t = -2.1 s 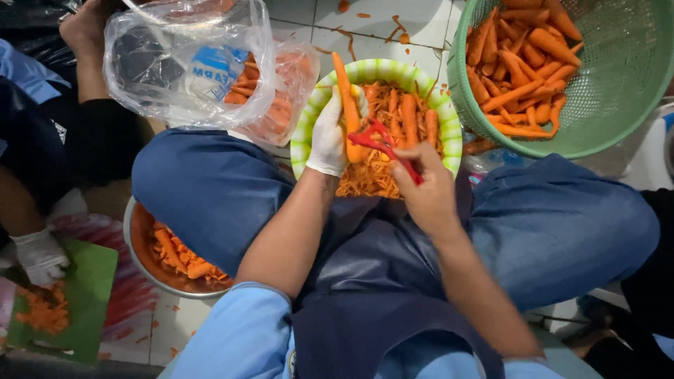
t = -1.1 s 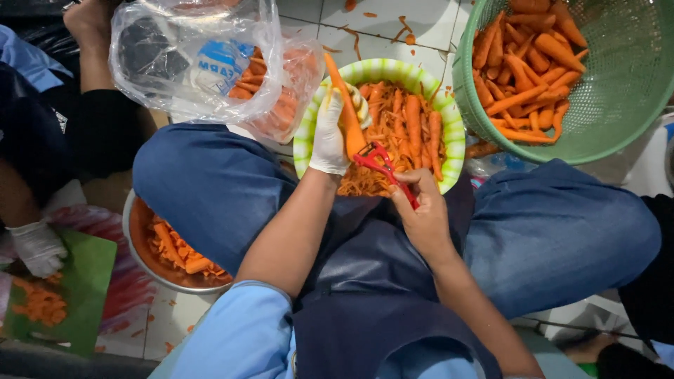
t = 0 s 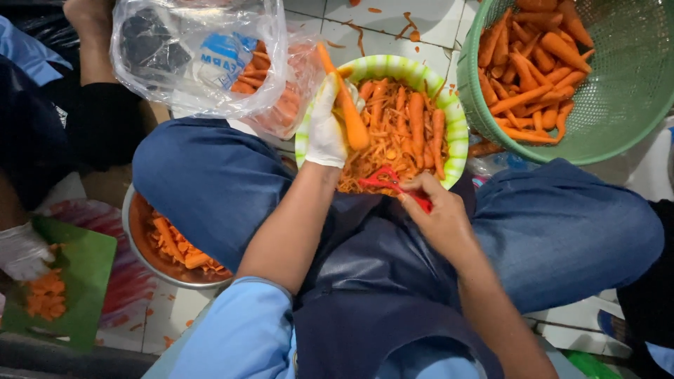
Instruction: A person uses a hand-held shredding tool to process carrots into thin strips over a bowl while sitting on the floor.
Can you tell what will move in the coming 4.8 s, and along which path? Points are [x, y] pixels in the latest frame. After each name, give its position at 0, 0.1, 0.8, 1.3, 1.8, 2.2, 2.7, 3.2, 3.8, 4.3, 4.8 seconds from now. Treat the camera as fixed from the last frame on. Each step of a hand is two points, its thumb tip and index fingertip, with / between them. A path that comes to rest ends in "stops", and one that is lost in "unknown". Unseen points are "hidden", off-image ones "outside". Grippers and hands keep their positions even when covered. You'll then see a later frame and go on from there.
red hand-held peeler: [396, 185] [403, 180] [405, 173] [391, 182] [390, 153] [409, 153] [476, 137] [457, 143] [392, 132] [394, 147] [381, 201]
slender tapered carrot: [345, 99] [346, 98] [353, 99] [344, 96] [359, 103] [355, 112] [415, 180] [410, 129] [359, 129] [349, 126] [337, 110]
left hand: [328, 77]/[345, 70] [330, 77]/[350, 65] [337, 79]/[358, 69] [329, 73]/[354, 63] [347, 83]/[378, 78] [343, 85]/[367, 77] [429, 165]/[426, 165] [395, 110]/[393, 96] [330, 88]/[349, 83] [324, 87]/[345, 83] [305, 73]/[328, 62]
right hand: [397, 199]/[400, 188] [411, 196]/[414, 185] [412, 190]/[416, 180] [400, 197]/[403, 187] [398, 174]/[400, 162] [422, 171]/[425, 150] [454, 143]/[454, 146] [435, 148]/[435, 148] [399, 150]/[399, 134] [397, 159]/[403, 149] [386, 214]/[388, 204]

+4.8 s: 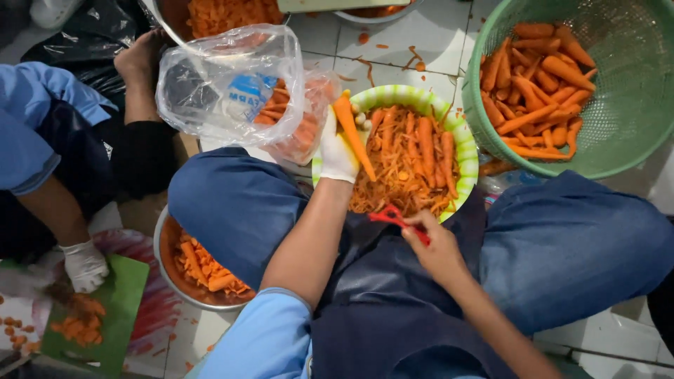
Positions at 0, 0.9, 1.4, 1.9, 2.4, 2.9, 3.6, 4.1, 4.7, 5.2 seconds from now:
red hand-held peeler: [399, 221] [408, 212] [377, 177] [383, 147] [396, 216] [362, 150] [364, 133] [406, 198] [385, 223] [359, 134]
left hand: [324, 106]/[344, 95] [326, 104]/[346, 94] [318, 106]/[336, 97] [317, 103]/[338, 86] [322, 102]/[338, 88] [323, 103]/[336, 86] [319, 100]/[339, 81] [319, 100]/[335, 85] [317, 102]/[331, 86] [320, 99]/[335, 79]
right hand: [405, 233]/[406, 224] [414, 226]/[414, 214] [382, 194]/[384, 181] [389, 159]/[394, 148] [407, 229]/[407, 222] [369, 172]/[372, 157] [373, 156]/[376, 136] [417, 214]/[417, 200] [397, 240]/[395, 229] [365, 160]/[369, 142]

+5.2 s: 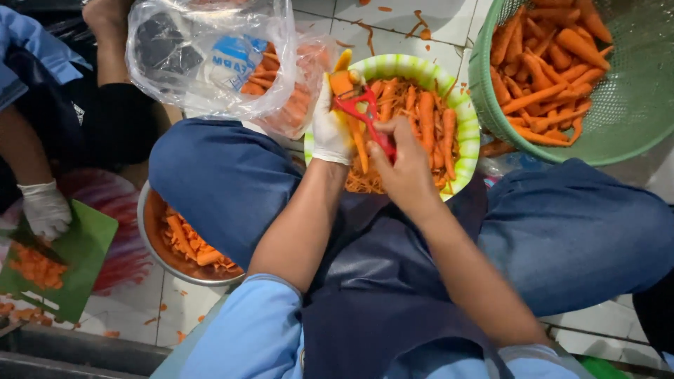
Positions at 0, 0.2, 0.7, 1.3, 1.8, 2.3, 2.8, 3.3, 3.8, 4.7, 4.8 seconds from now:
red hand-held peeler: [369, 120] [383, 180] [410, 206] [402, 204] [406, 204] [461, 174] [400, 151] [356, 130] [399, 179] [412, 162] [401, 141]
slender tapered carrot: [352, 120] [348, 115] [370, 120] [547, 85] stops
thick long carrot: [427, 124] [427, 124] [427, 124] [427, 124] [432, 133] [426, 138] [339, 139] [338, 140] [329, 131] [359, 134] [374, 143]
left hand: [327, 77]/[345, 56] [325, 78]/[339, 60] [352, 80]/[368, 65] [460, 130]/[461, 124] [422, 126]/[428, 125] [385, 155]/[389, 133] [323, 78]/[350, 78] [321, 94]/[341, 83] [304, 82]/[327, 70] [335, 83]/[356, 80] [347, 89]/[367, 89]
right hand: [373, 148]/[379, 129] [390, 203]/[392, 190] [417, 225]/[415, 209] [415, 227]/[415, 214] [410, 226]/[412, 213] [462, 189]/[468, 167] [414, 172]/[411, 151] [359, 150]/[363, 131] [404, 195]/[407, 179] [415, 180]/[422, 163] [402, 159]/[409, 142]

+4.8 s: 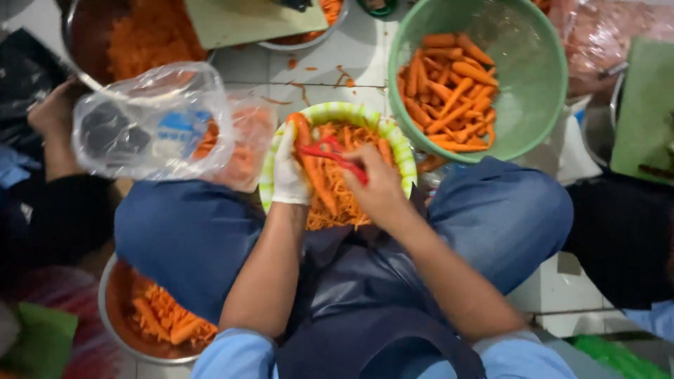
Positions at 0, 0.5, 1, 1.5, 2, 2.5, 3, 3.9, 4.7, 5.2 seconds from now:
red hand-held peeler: [336, 158] [369, 221] [333, 152] [372, 219] [326, 157] [374, 200] [353, 199] [329, 170] [331, 175] [357, 176]
thick long carrot: [313, 164] [308, 157] [318, 156] [297, 149] [322, 164] [316, 163] [315, 157] [314, 160] [316, 159] [310, 157]
left hand: [282, 125]/[300, 122] [277, 118]/[287, 121] [287, 124]/[300, 119] [260, 117]/[275, 109] [293, 127]/[309, 120] [287, 126]/[300, 120] [288, 128]/[298, 124] [284, 125]/[300, 122] [286, 121]/[291, 120] [278, 118]/[294, 119]
right hand: [340, 173]/[343, 158] [375, 235]/[375, 222] [339, 169]/[340, 155] [380, 232]/[378, 217] [332, 177]/[332, 158] [381, 217]/[384, 201] [358, 218]/[359, 202] [333, 189]/[338, 175] [337, 192]/[338, 180] [361, 194]/[367, 179]

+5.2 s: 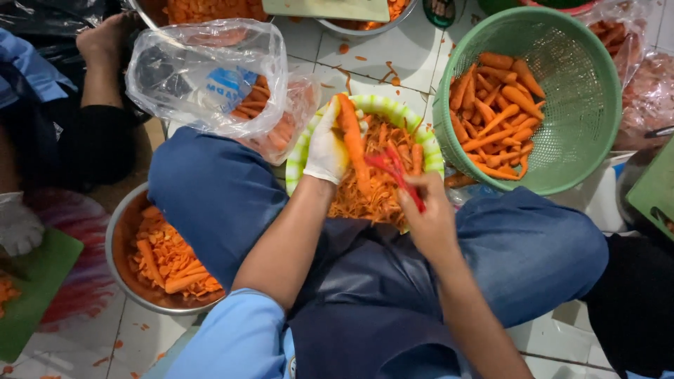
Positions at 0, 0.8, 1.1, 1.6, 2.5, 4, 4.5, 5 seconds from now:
red hand-held peeler: [397, 175] [411, 211] [375, 142] [387, 225] [408, 215] [366, 149] [407, 191] [473, 129]
thick long carrot: [354, 145] [354, 146] [346, 149] [342, 141] [348, 151] [352, 145] [350, 145] [399, 142]
left hand: [331, 100]/[345, 105] [323, 104]/[334, 101] [332, 102]/[343, 103] [318, 97]/[328, 95] [317, 105]/[335, 106] [333, 100]/[346, 99] [326, 97]/[337, 93] [358, 120]/[368, 120]
right hand: [397, 193]/[405, 180] [418, 224]/[421, 213] [387, 163]/[390, 152] [390, 237]/[392, 227] [414, 231]/[416, 215] [367, 171]/[370, 158] [426, 218]/[428, 198] [442, 143]/[447, 145]

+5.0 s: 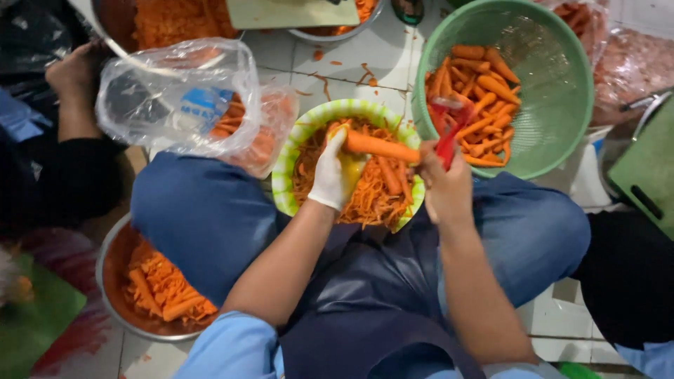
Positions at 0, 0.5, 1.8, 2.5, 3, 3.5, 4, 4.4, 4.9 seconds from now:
red hand-held peeler: [451, 128] [442, 105] [370, 164] [386, 194] [372, 177] [366, 145] [384, 188] [370, 173] [380, 171]
thick long carrot: [381, 147] [404, 162] [341, 129] [311, 125] [331, 119] [338, 122] [326, 120] [325, 120] [337, 131]
left hand: [339, 129]/[349, 128] [406, 171]/[410, 164] [326, 124]/[338, 122] [292, 109]/[307, 104] [317, 107]/[328, 105] [330, 116]/[328, 111] [318, 108]/[316, 114] [320, 109]/[318, 112] [321, 115]/[337, 113]
right hand: [422, 145]/[427, 146] [428, 121]/[428, 130] [377, 179]/[375, 164] [394, 208]/[394, 196] [378, 194]/[377, 182] [372, 164]/[375, 151] [391, 204]/[394, 193] [372, 196]/[374, 186] [390, 190]/[392, 179]

